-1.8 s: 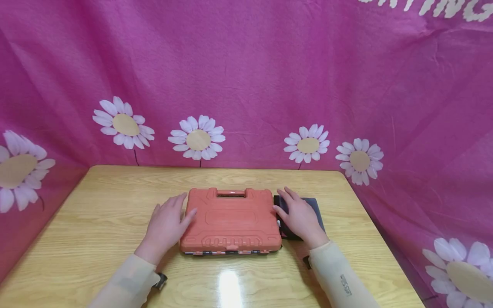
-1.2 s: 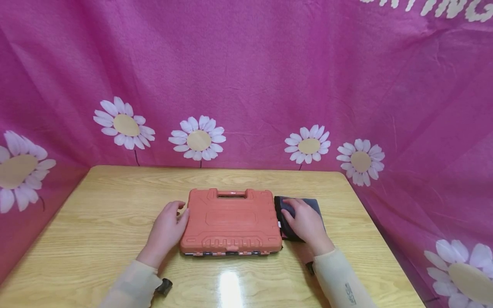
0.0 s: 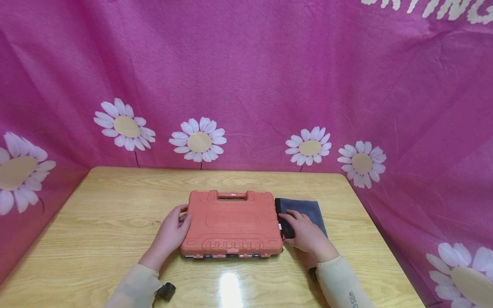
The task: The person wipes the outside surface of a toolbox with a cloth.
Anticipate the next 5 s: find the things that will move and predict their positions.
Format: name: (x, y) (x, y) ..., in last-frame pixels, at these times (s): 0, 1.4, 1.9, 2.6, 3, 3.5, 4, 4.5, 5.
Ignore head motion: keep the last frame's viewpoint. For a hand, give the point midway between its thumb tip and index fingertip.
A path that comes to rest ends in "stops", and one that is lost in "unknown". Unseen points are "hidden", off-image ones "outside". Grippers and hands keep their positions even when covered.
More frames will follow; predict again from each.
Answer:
dark blue-grey folded cloth: (302, 218) (301, 217) (298, 210) (259, 197) (236, 198) (221, 197) (218, 199) (220, 206) (222, 220)
right hand: (283, 224) (289, 216) (299, 205) (261, 190) (230, 198) (211, 202) (208, 203) (209, 213) (210, 231)

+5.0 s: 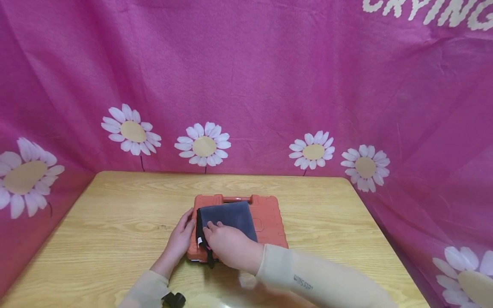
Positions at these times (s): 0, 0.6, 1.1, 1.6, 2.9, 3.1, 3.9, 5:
dark blue-grey folded cloth: (227, 223) (229, 240) (229, 238) (229, 219) (231, 200) (232, 203) (238, 229) (241, 232)
right hand: (216, 234) (215, 254) (217, 246) (218, 228) (221, 205) (223, 211) (229, 238) (233, 242)

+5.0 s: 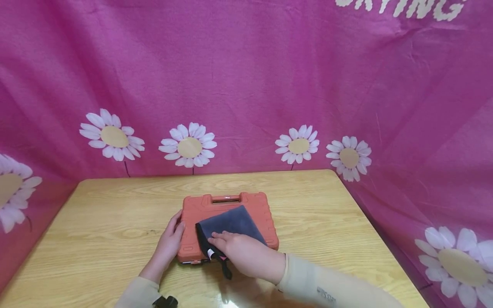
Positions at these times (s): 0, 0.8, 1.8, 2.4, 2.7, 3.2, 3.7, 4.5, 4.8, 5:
dark blue-grey folded cloth: (231, 230) (233, 209) (239, 198) (240, 209) (241, 221) (242, 232) (242, 235) (244, 218) (246, 209) (249, 205)
right hand: (223, 240) (226, 216) (230, 203) (232, 216) (234, 229) (233, 243) (234, 243) (238, 228) (240, 217) (242, 211)

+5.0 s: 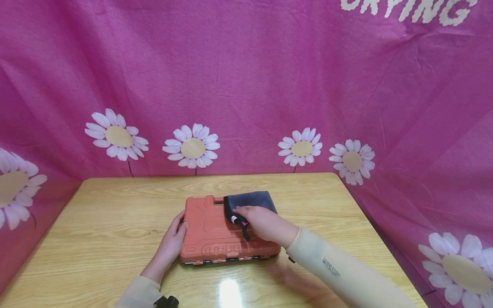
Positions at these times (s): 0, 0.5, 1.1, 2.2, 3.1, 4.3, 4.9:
dark blue-grey folded cloth: (251, 206) (256, 197) (257, 197) (260, 219) (263, 239) (265, 220) (265, 203)
right hand: (244, 213) (248, 201) (249, 201) (253, 228) (254, 246) (261, 227) (263, 207)

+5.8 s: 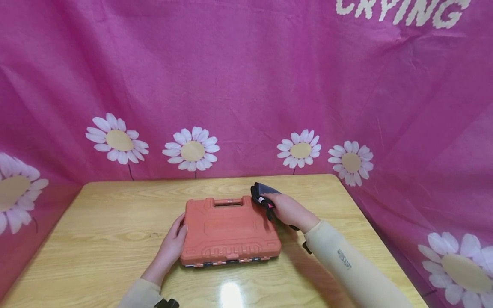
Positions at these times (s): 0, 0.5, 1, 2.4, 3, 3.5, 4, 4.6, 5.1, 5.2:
dark blue-grey folded cloth: (268, 197) (267, 196) (239, 184) (204, 194) (211, 193) (218, 194) (225, 194) (235, 193) (241, 192) (242, 192)
right hand: (266, 198) (266, 191) (244, 182) (210, 199) (217, 198) (226, 199) (234, 197) (245, 196) (251, 196) (252, 196)

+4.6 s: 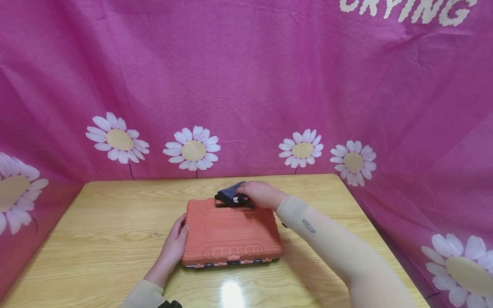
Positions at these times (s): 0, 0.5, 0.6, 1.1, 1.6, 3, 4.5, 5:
dark blue-grey folded cloth: (236, 193) (242, 192) (243, 192) (254, 192) (263, 191) (277, 201) (287, 220) (291, 228)
right hand: (246, 196) (253, 196) (253, 196) (263, 195) (271, 193) (279, 202) (289, 229) (294, 238)

